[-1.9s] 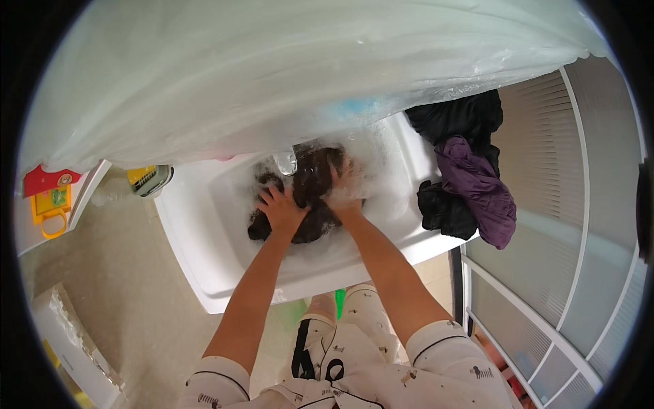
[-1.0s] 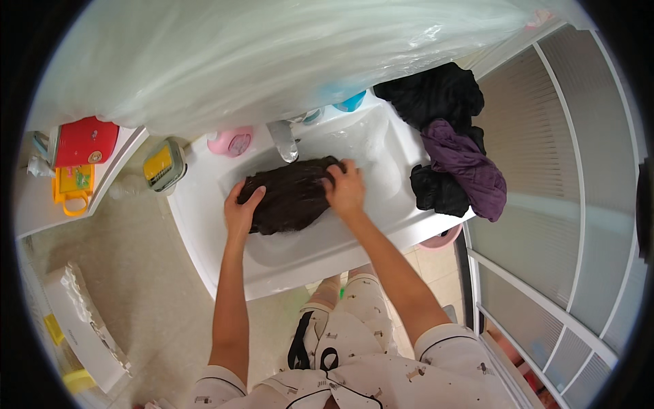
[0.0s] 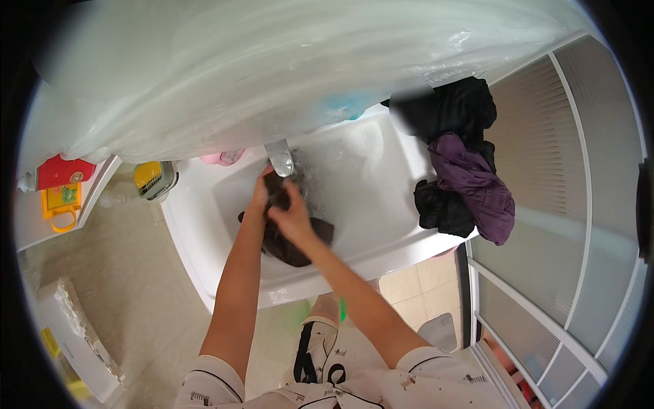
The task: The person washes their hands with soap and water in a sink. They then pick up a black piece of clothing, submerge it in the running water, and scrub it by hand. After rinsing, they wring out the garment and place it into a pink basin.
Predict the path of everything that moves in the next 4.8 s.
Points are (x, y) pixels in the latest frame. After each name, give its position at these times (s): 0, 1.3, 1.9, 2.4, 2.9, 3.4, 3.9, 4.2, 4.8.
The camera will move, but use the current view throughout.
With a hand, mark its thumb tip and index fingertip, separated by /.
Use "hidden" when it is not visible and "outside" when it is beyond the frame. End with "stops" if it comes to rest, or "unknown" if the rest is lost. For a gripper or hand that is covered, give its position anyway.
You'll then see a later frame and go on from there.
dark brown garment: (287, 227) (305, 191) (305, 207) (292, 207) (296, 213) (290, 204) (306, 201) (313, 201) (309, 222)
left hand: (275, 169)/(287, 168) (298, 210)/(315, 207) (304, 218)/(313, 212) (288, 213)/(299, 203) (265, 217)/(277, 207) (278, 214)/(282, 205) (300, 213)/(279, 186) (299, 199)/(279, 193) (290, 200)/(296, 198)
right hand: (274, 204)/(285, 179) (333, 196)/(346, 173) (328, 181)/(342, 174) (295, 231)/(309, 226) (307, 200)/(315, 183) (295, 206)/(301, 199) (310, 189)/(328, 162) (310, 184)/(308, 163) (299, 180)/(307, 178)

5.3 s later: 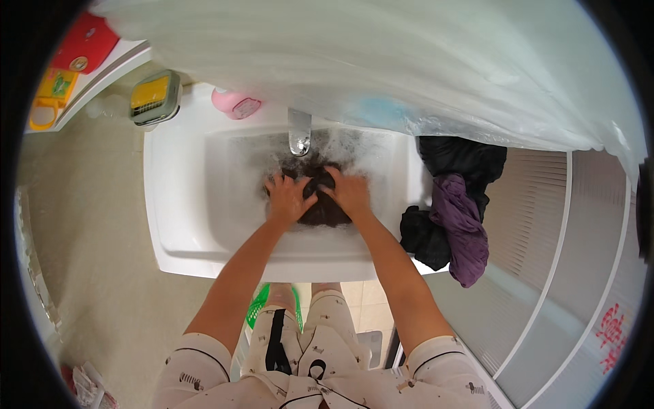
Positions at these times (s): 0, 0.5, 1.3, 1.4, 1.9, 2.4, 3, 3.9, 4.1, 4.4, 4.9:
dark brown garment: (319, 190) (319, 180) (295, 189) (299, 183) (295, 181) (276, 225) (286, 202) (306, 180) (298, 185) (246, 365) (275, 265)
left hand: (314, 199)/(310, 178) (309, 212)/(310, 189) (255, 159)/(249, 150) (273, 171)/(269, 157) (292, 175)/(288, 166) (192, 153)/(187, 138) (194, 180)/(214, 150) (270, 193)/(282, 172) (230, 180)/(250, 149) unknown
right hand: (324, 189)/(328, 168) (351, 215)/(346, 196) (344, 170)/(348, 165) (334, 169)/(339, 166) (324, 179)/(326, 173) (382, 224)/(388, 198) (392, 219)/(387, 178) (346, 202)/(340, 178) (364, 211)/(349, 167) unknown

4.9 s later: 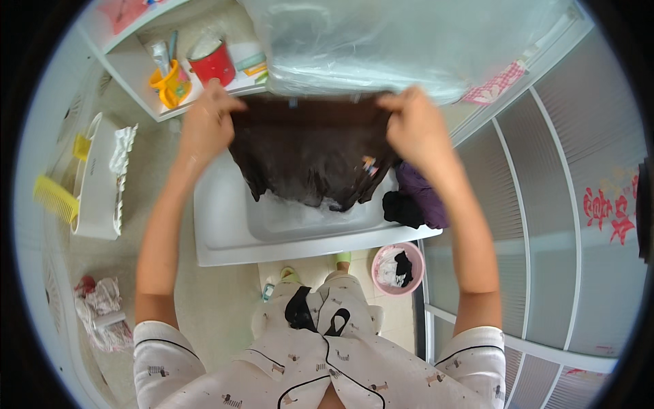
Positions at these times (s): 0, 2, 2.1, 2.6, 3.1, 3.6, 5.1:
dark brown garment: (314, 147) (311, 177) (310, 182) (291, 203) (300, 185) (274, 99) (309, 197)
left hand: (222, 114)/(240, 106) (260, 182)/(270, 164) (267, 192)/(275, 173) (282, 215)/(284, 205) (259, 187)/(270, 165) (160, 43)/outside (297, 192)/(298, 203)
right hand: (397, 117)/(383, 106) (355, 188)/(350, 160) (348, 200)/(345, 170) (302, 218)/(302, 200) (341, 190)/(329, 164) (401, 21)/outside (338, 198)/(345, 191)

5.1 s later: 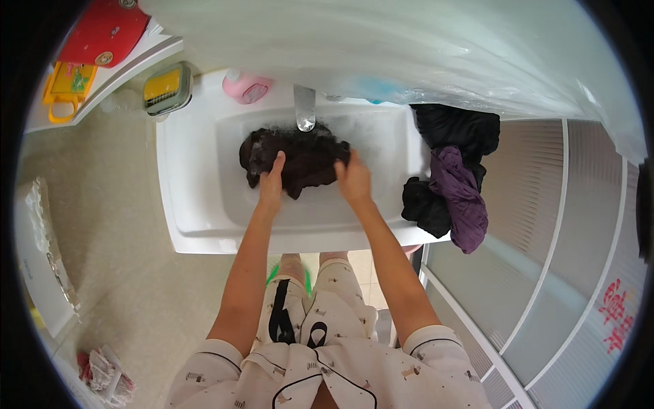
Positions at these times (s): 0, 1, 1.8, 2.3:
dark brown garment: (298, 158) (284, 155) (269, 160) (277, 169)
left hand: (283, 153)/(285, 161) (287, 165)/(299, 161) (270, 164)/(283, 162) (257, 156)/(272, 155)
right hand: (338, 163)/(349, 152) (286, 179)/(301, 174) (271, 176)/(287, 172) (280, 169)/(290, 151)

